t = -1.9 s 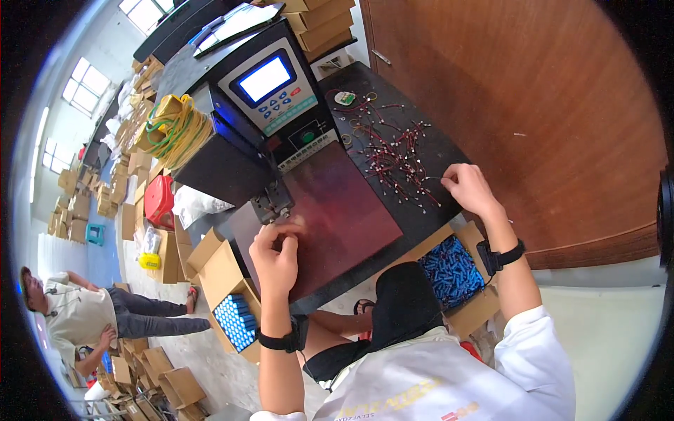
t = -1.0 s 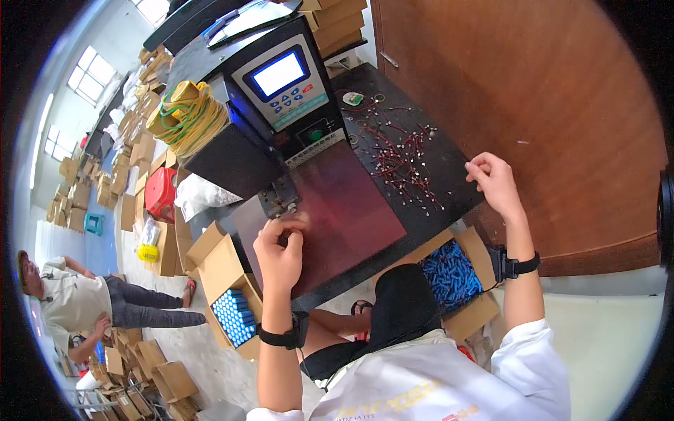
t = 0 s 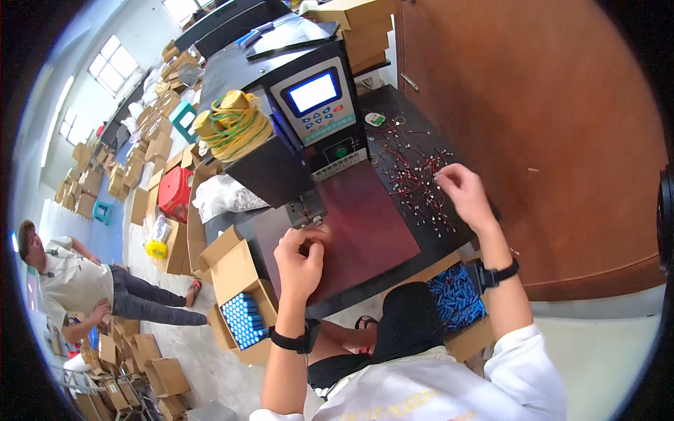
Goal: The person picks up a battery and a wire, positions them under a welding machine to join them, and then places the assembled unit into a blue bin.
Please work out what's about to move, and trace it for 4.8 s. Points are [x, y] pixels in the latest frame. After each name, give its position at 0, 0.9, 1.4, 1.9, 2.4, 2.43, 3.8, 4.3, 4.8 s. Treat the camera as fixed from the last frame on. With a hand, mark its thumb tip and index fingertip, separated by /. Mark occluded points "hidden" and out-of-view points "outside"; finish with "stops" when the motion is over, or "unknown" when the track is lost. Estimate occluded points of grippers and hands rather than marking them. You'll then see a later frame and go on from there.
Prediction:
thin red and black wire: [435, 178] [393, 296] [379, 306] [396, 220] [371, 209] [371, 209] [376, 208] [373, 208] [349, 209]
left hand: [316, 243]/[321, 238] [389, 310]/[385, 301] [370, 320]/[369, 311] [252, 292]/[244, 293] [250, 290]/[242, 291] [250, 290]/[242, 291] [329, 229]/[320, 224] stops
right hand: [438, 178]/[439, 180] [403, 285]/[404, 279] [392, 308]/[384, 299] [413, 222]/[410, 223] [388, 211]/[388, 209] [388, 211]/[388, 209] [392, 211]/[394, 209] [389, 211]/[389, 211] [361, 209]/[362, 206]

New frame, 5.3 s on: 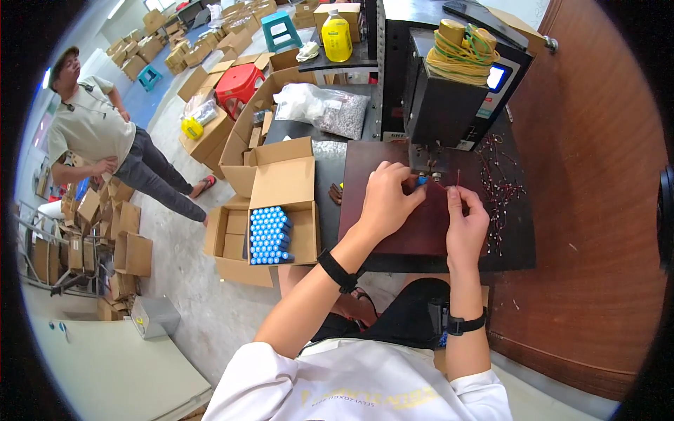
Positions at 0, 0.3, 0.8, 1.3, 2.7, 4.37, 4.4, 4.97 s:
thin red and black wire: [458, 180] [460, 180] [460, 181] [458, 181] [500, 257] [457, 213] [456, 212] [466, 205]
left hand: [421, 189]/[410, 187] [421, 190]/[411, 188] [422, 189]/[411, 188] [422, 190]/[411, 187] [290, 223]/[286, 216] [420, 193]/[409, 182] stops
right hand: [452, 190]/[452, 190] [453, 192]/[452, 192] [453, 191]/[452, 191] [452, 192]/[451, 192] [503, 266]/[503, 271] unknown

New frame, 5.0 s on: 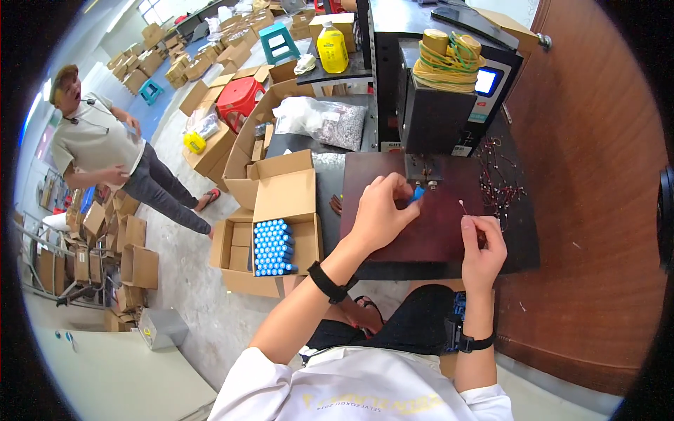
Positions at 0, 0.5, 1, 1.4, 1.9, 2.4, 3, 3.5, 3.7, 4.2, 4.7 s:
blue cylindrical battery: [418, 194] [418, 190] [418, 190] [431, 217] hidden hidden hidden hidden hidden hidden hidden
thin red and black wire: [464, 210] [427, 195] [428, 193] [439, 218] hidden hidden hidden hidden hidden hidden hidden
thin red and black wire: hidden hidden hidden hidden hidden hidden hidden hidden [496, 229] [519, 227] [494, 229]
left hand: [417, 197]/[405, 192] [418, 199]/[409, 193] [418, 198]/[410, 191] [411, 225]/[411, 206] [284, 246]/[280, 238] [282, 247]/[279, 239] [282, 248]/[279, 240] [283, 249]/[279, 240] [281, 250]/[278, 241] [286, 250]/[283, 242] [290, 250]/[288, 243]
right hand: [463, 221]/[465, 221] [432, 201]/[436, 205] [431, 199]/[437, 202] [448, 226]/[451, 230] [499, 306]/[502, 308] [478, 233]/[482, 236] [493, 241]/[494, 237] [489, 237]/[493, 238] [500, 233]/[502, 234] [528, 234]/[529, 237] [504, 231]/[506, 235]

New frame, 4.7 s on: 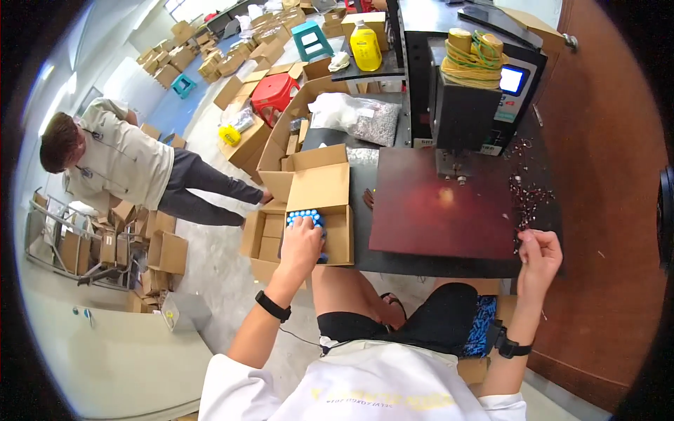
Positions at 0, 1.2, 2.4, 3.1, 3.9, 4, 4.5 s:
blue cylindrical battery: hidden [444, 188] [441, 186] [445, 186] [522, 289] [526, 312] hidden
thin red and black wire: [519, 230] [489, 212] [465, 198] [462, 194] [534, 289] [536, 313] hidden
thin red and black wire: hidden [500, 212] [481, 197] [473, 188] [543, 283] [544, 305] [516, 329]
left hand: [320, 242]/[318, 235] [444, 198]/[433, 189] [445, 194]/[435, 186] [446, 195]/[443, 185] [396, 246]/[396, 231] [350, 232]/[348, 220] [315, 225]/[311, 218]
right hand: [528, 233]/[531, 237] [500, 225]/[505, 225] [481, 205]/[484, 206] [473, 197]/[477, 200] [540, 295]/[542, 296] [542, 313]/[544, 314] [516, 334]/[519, 336]

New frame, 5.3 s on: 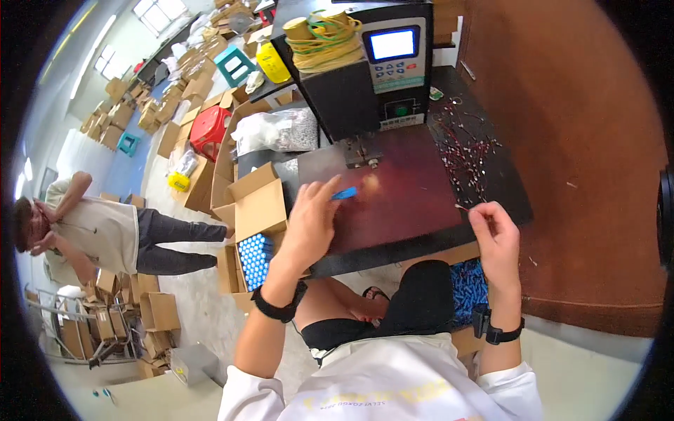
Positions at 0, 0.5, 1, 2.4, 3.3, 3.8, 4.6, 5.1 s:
blue cylindrical battery: [344, 194] [367, 174] [371, 174] [373, 172] [485, 247] hidden hidden hidden
thin red and black wire: [463, 207] [417, 181] [415, 181] [387, 170] [495, 245] hidden hidden hidden
left hand: [333, 204]/[340, 187] [371, 184]/[358, 176] [372, 183]/[365, 171] [375, 182]/[367, 177] [360, 193]/[369, 181] [356, 193]/[363, 184] stops
right hand: [474, 214]/[474, 216] [428, 186]/[431, 185] [427, 185]/[431, 183] [391, 172]/[399, 175] [495, 246]/[500, 251] [488, 210]/[489, 209] [429, 175]/[431, 168] [432, 165]/[430, 161]

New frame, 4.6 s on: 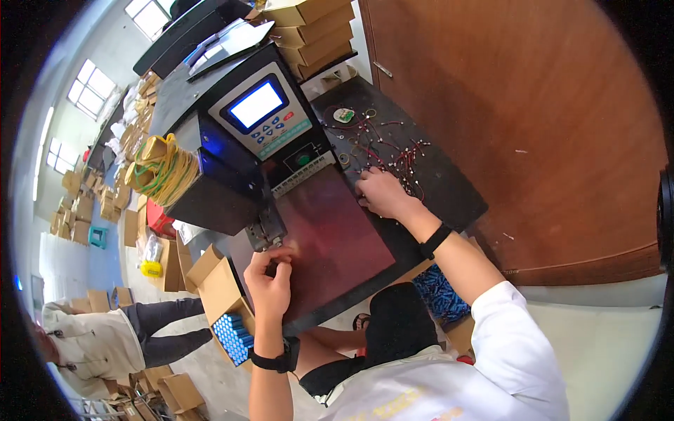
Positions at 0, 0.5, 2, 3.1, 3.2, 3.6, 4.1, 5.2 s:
small bunch of red and black wires: hidden hidden [428, 214] [397, 314] [396, 314] [403, 267] [373, 205] [347, 203]
left hand: [282, 261]/[288, 252] [282, 261]/[288, 252] [238, 328]/[234, 321] [348, 368]/[338, 356] [347, 364]/[338, 357] [289, 346]/[285, 343] [241, 313]/[233, 311] [299, 249]/[288, 242]
right hand: [363, 203]/[364, 195] [362, 193]/[359, 189] [445, 207]/[439, 198] [434, 302]/[427, 289] [429, 305]/[423, 294] [426, 265]/[419, 250] [389, 197]/[386, 185] [362, 196]/[360, 187]

